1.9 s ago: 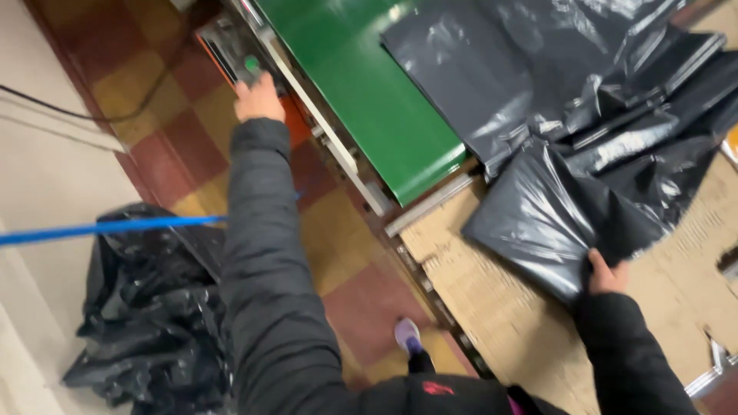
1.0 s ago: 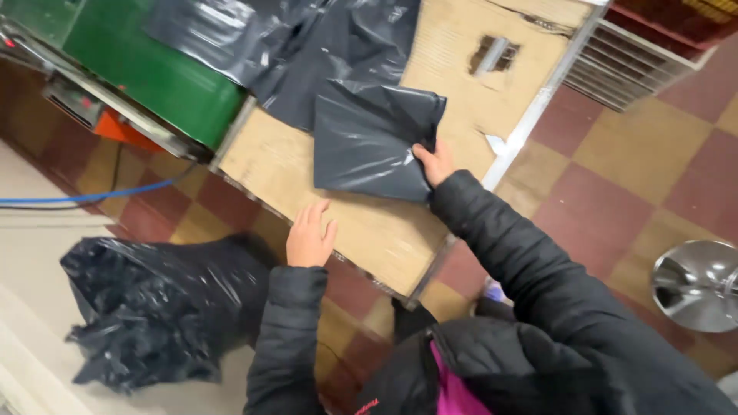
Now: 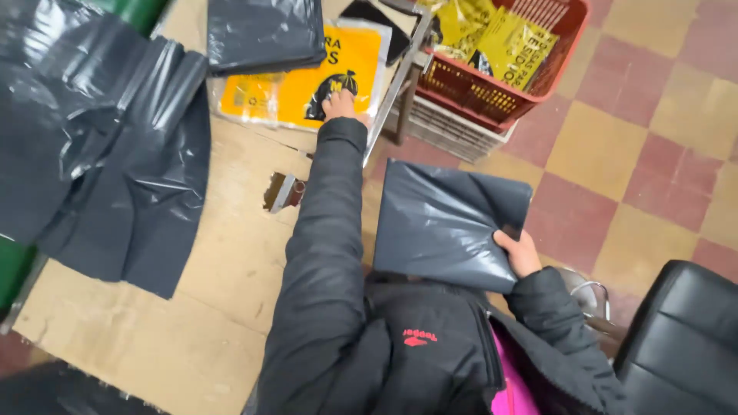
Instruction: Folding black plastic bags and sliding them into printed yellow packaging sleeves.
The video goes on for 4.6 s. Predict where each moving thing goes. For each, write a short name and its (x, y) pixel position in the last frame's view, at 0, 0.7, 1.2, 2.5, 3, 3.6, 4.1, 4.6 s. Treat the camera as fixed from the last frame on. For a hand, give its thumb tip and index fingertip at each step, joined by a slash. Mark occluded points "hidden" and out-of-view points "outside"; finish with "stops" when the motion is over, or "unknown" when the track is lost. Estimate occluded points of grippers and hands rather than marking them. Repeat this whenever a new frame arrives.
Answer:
folded black plastic bag: (450, 227) (351, 207) (198, 243) (268, 291) (256, 290) (214, 307) (252, 341) (275, 340)
yellow printed packaging sleeve: (317, 78) (263, 195) (148, 356) (170, 348) (171, 352) (169, 345) (164, 347) (240, 321)
left hand: (367, 113)/(356, 101) (272, 263)/(270, 263) (201, 378)/(199, 376) (210, 343)/(205, 351) (204, 354)/(196, 358) (219, 386)/(206, 390) (225, 402)/(195, 409) (276, 400)/(270, 392)
right hand: (497, 233)/(493, 225) (353, 171)/(345, 169) (218, 240)/(212, 227) (271, 260)/(258, 255) (263, 261)/(248, 257) (238, 283)/(230, 281) (185, 300)/(186, 294) (282, 297)/(278, 285)

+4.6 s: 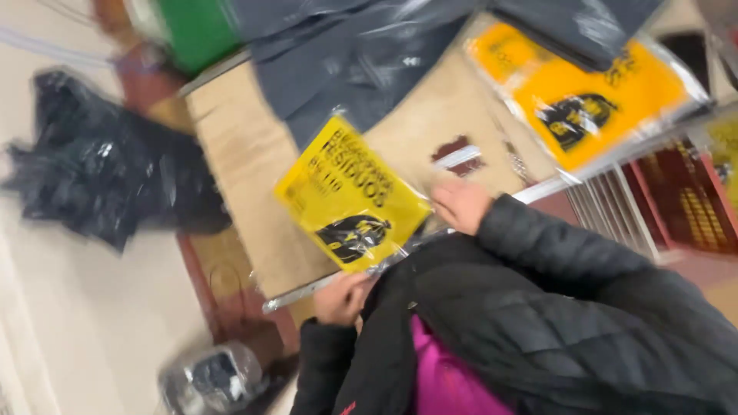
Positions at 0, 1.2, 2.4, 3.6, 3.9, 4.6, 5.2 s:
yellow printed packaging sleeve: (352, 198) outside stops
folded black plastic bag: (582, 25) (582, 25) (607, 196) (649, 224) (539, 189) (425, 209) (445, 214)
yellow printed packaging sleeve: (600, 104) (600, 104) (600, 104) (665, 109) (489, 145) (290, 241) (281, 215)
left hand: (361, 285)/(364, 276) (623, 172)/(626, 166) (661, 163)/(687, 132) (630, 130)/(624, 130) (469, 206)/(469, 200) (311, 275)/(311, 267) (333, 235)/(326, 235)
right hand: (432, 219)/(434, 207) outside outside outside (616, 186)/(600, 164) (452, 211)/(442, 193) (467, 206)/(458, 196)

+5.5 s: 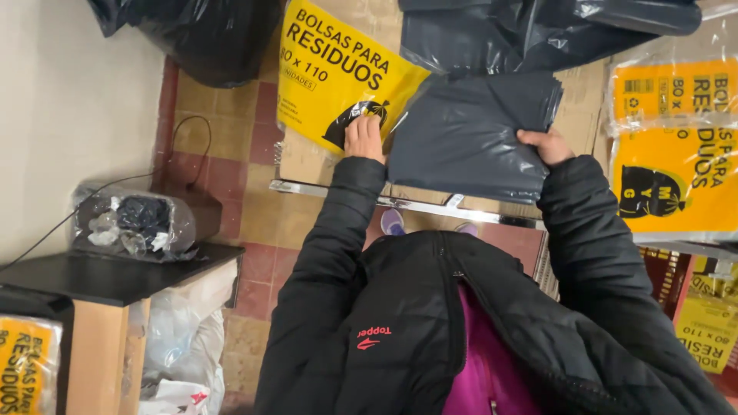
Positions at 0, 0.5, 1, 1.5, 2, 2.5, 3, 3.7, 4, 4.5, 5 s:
folded black plastic bag: (473, 136) (441, 141) (417, 185) (413, 184) (407, 182) (407, 187) (410, 197) (419, 198) (426, 205) (406, 195) (414, 190)
yellow printed packaging sleeve: (344, 83) (367, 50) (373, 77) (367, 85) (359, 89) (367, 94) (367, 104) (360, 89) (380, 92) (394, 87) (416, 105)
left hand: (384, 136)/(377, 117) (360, 135)/(355, 128) (353, 153)/(344, 147) (354, 160)/(345, 159) (348, 159)/(342, 156) (347, 164)/(343, 160) (393, 158)/(381, 142) (430, 105)/(429, 101) (451, 121)/(454, 116) (342, 170)/(340, 155) (357, 174)/(357, 152)
right hand: (520, 132)/(514, 121) (473, 176)/(468, 173) (455, 95)/(457, 90) (460, 100)/(459, 99) (455, 92)/(451, 96) (448, 99)/(448, 101) (441, 117)/(451, 109) (436, 115)/(436, 108) (446, 116)/(451, 112) (459, 143)/(457, 129) (475, 161)/(479, 154)

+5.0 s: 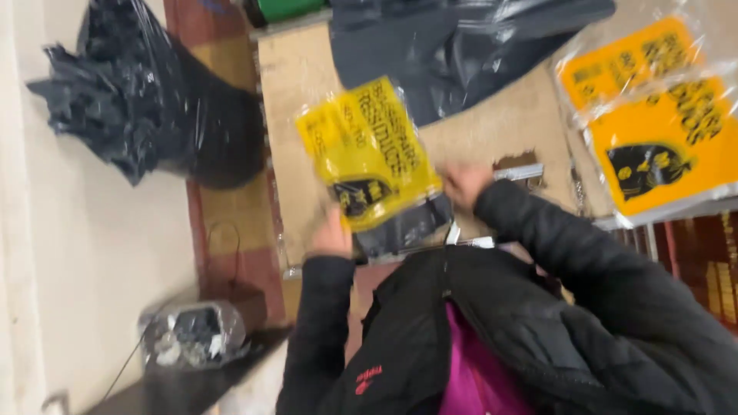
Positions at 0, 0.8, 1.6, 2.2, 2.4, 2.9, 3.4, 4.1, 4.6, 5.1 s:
folded black plastic bag: (401, 227) (409, 237) outside hidden hidden hidden hidden hidden hidden hidden
yellow printed packaging sleeve: (369, 156) (383, 169) outside outside stops
large black plastic bag: (455, 52) (455, 52) (455, 52) (455, 52) (455, 52) (400, 20) (429, 110) (402, 207) (397, 91) (399, 108)
left hand: (346, 229)/(339, 210) (379, 220)/(373, 235) (620, 247)/(612, 253) (520, 243)/(518, 248) (460, 255)/(463, 261) (426, 211)/(430, 215) (398, 201)/(416, 198) (259, 306)/(265, 270) (286, 141)/(282, 145) (300, 216)/(295, 224)
right hand: (447, 183)/(449, 174) (433, 233)/(422, 178) outside (619, 82)/(634, 55) (532, 43)/(547, 28) (462, 106)/(481, 97) (575, 160)/(559, 160) (701, 297)/(693, 292) (566, 82)/(563, 91) (539, 172)/(550, 173)

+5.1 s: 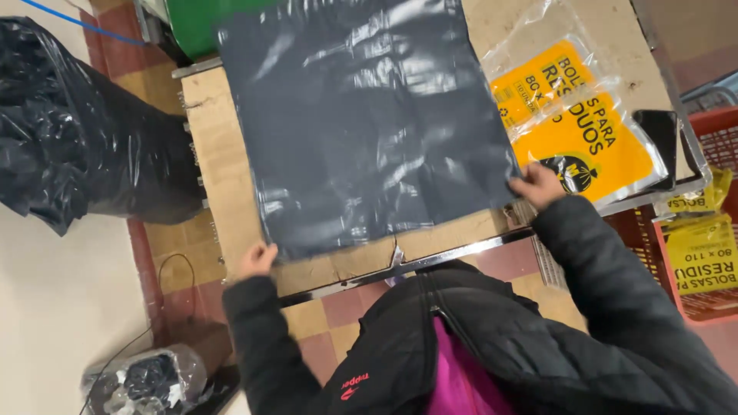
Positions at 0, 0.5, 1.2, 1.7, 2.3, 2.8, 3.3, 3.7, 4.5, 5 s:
large black plastic bag: (369, 127) (365, 147) (388, 174) (393, 207) (386, 165) (388, 172) (392, 166) (416, 186) (412, 175) (433, 204)
left hand: (274, 244)/(269, 253) (335, 160)/(317, 141) (302, 113)/(312, 106) (256, 155)/(251, 149) (250, 132)/(245, 128) (316, 231)/(315, 220) (357, 239)/(341, 200) (402, 253)/(389, 247) (444, 154)/(419, 140) (616, 165)/(609, 151)
right hand: (510, 181)/(520, 182) (439, 147)/(437, 122) (461, 40)/(463, 31) (519, 94)/(501, 95) (497, 55)/(497, 48) (490, 195)/(484, 171) (444, 165)/(455, 128) (415, 262)/(403, 242) (527, 210)/(536, 200) (536, 212)/(535, 197)

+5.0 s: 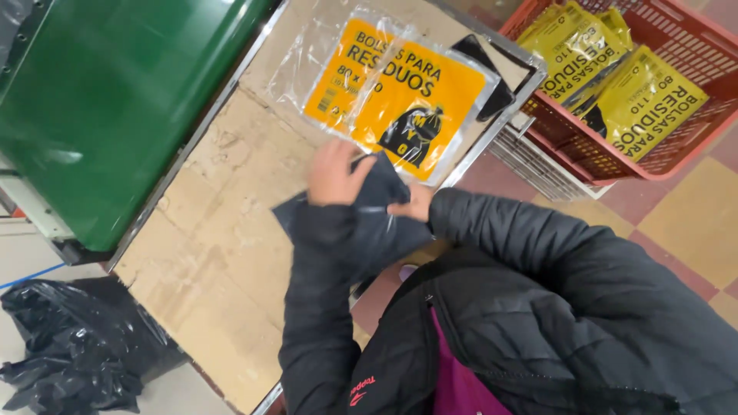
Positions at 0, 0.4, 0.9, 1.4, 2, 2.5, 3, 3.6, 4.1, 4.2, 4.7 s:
large black plastic bag: (369, 219) (344, 226) (381, 216) (357, 131) (378, 187) (354, 239) (320, 270) (323, 267) (329, 284) (331, 288) (315, 268)
yellow printed packaging sleeve: (421, 110) (423, 109) (374, 96) (300, 217) (227, 194) (220, 213) (224, 227) (231, 232) (243, 235) (258, 235) (270, 237)
left hand: (376, 164)/(364, 158) (437, 158)/(429, 152) (332, 168)/(335, 163) (295, 289)/(293, 285) (271, 236)/(268, 233) (275, 244)/(264, 241) (264, 282)/(260, 276) (270, 295)/(253, 281) (280, 307)/(263, 291) (288, 314)/(273, 298) (285, 316)/(274, 304)
right hand: (389, 213)/(386, 197) (406, 232)/(400, 225) (414, 208)/(406, 203) (362, 172)/(358, 156) (421, 198)/(418, 181) (385, 232)/(379, 222) (353, 275)/(361, 283) (306, 194)/(311, 188) (312, 212)/(315, 205) (328, 228)/(330, 220) (340, 214)/(343, 211)

